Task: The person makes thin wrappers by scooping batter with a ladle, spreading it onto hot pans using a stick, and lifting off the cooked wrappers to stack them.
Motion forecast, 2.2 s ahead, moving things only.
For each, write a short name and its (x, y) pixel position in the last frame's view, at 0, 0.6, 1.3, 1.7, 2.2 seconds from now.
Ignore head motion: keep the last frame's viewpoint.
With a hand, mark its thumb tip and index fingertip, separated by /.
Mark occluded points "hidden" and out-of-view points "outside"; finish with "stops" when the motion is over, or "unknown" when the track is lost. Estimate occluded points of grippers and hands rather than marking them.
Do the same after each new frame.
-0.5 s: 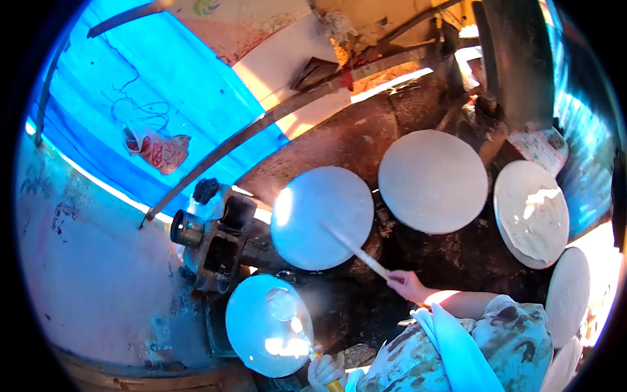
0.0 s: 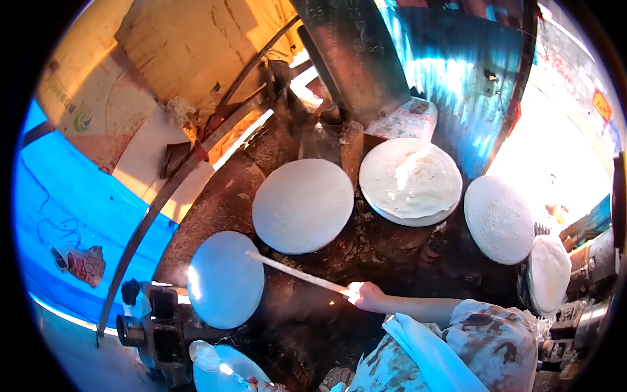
long flat wooden stick: (304, 275) (365, 204) (484, 50) (547, 100) (572, 305)
batter-coated ladle with yellow handle: (223, 368) (295, 274) (324, 261) (410, 230) (499, 197)
thin round cooked wrapper: (411, 179) (412, 176) (471, 140) (530, 200) (544, 268)
left hand: (252, 385)/outside (314, 310)/(318, 306) (342, 295)/(346, 291) (406, 270)/(411, 268) (494, 228)/(502, 226)
right hand: (347, 297)/(348, 292) (388, 209)/(389, 206) (508, 114)/(513, 117) (564, 156)/(565, 160) (562, 300)/(559, 302)

